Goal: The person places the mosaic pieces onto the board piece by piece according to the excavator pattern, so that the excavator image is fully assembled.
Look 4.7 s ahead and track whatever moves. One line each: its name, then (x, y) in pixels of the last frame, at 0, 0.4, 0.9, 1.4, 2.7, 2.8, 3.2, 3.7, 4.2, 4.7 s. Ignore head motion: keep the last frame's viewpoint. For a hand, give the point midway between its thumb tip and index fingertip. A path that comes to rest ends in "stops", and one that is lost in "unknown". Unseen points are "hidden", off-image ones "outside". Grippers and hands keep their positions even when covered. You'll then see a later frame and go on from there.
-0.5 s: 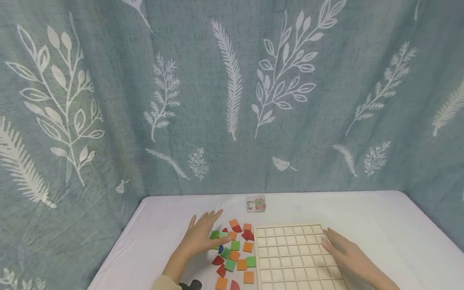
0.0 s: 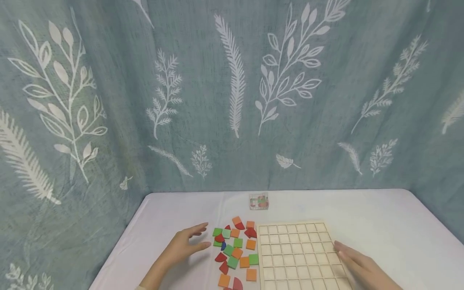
red quarter-circle tile: (228, 227) (228, 227) (228, 227) (228, 227) (228, 227) (228, 227) (229, 226) (231, 221) (243, 215) (265, 219)
left hand: (202, 230) (209, 239) (217, 243) (219, 244) (223, 225) (223, 226) (223, 226) (226, 221) (239, 215) (260, 218)
right hand: (323, 244) (323, 250) (326, 256) (328, 258) (328, 257) (328, 257) (327, 258) (328, 259) (329, 263) (327, 265)

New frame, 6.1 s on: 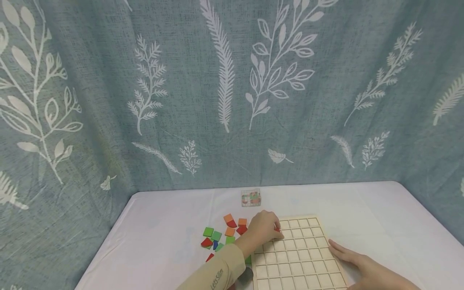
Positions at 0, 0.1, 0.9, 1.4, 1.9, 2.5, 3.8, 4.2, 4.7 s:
orange square tile: (231, 232) (231, 232) (231, 232) (231, 232) (231, 232) (230, 233) (276, 226) (284, 225) (284, 224)
left hand: (270, 231) (270, 232) (269, 229) (230, 210) (220, 230) (222, 232) (267, 224) (275, 225) (275, 222)

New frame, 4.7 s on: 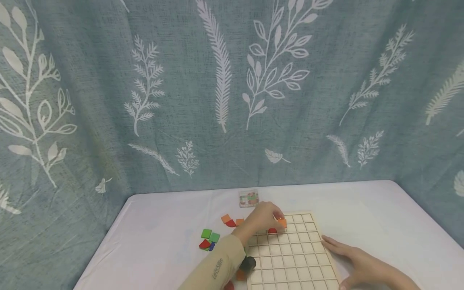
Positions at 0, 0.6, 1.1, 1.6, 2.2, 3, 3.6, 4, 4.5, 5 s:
left hand: (273, 222) (272, 225) (272, 226) (272, 220) (264, 216) (265, 223) (271, 225) stops

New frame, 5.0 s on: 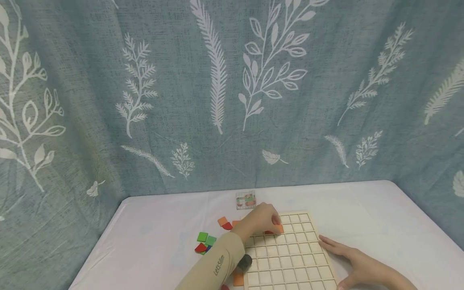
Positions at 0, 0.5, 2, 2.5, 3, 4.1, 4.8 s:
red quarter-circle tile: (269, 232) (269, 232) (269, 232) (269, 232) (270, 232) (279, 230) (279, 232)
orange square tile: (279, 229) (279, 228) (289, 231) stops
left hand: (270, 227) (270, 226) (278, 228) (263, 228) (262, 228) (270, 229) (253, 216)

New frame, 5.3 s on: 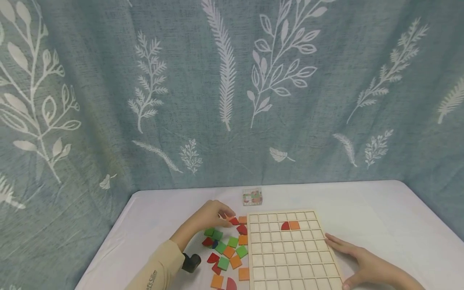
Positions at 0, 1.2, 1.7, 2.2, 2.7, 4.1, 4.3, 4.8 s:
red quarter-circle tile: (244, 230) (244, 230) (243, 227) (272, 212) (303, 222) stops
left hand: (226, 218) (236, 228) (234, 225) (263, 211) (290, 220) (291, 217) (285, 208) (247, 205)

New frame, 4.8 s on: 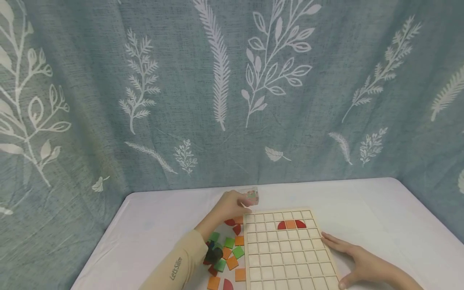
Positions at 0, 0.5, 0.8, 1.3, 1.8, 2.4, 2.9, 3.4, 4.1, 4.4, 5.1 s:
red quarter-circle tile: (204, 243) (204, 243) (205, 242) (204, 242) (215, 235) (268, 227) (291, 232) (295, 235) stops
left hand: (243, 206) (206, 223) (198, 239) (198, 241) (210, 235) (259, 226) (280, 226) (281, 229) (281, 233) (258, 221) (200, 228)

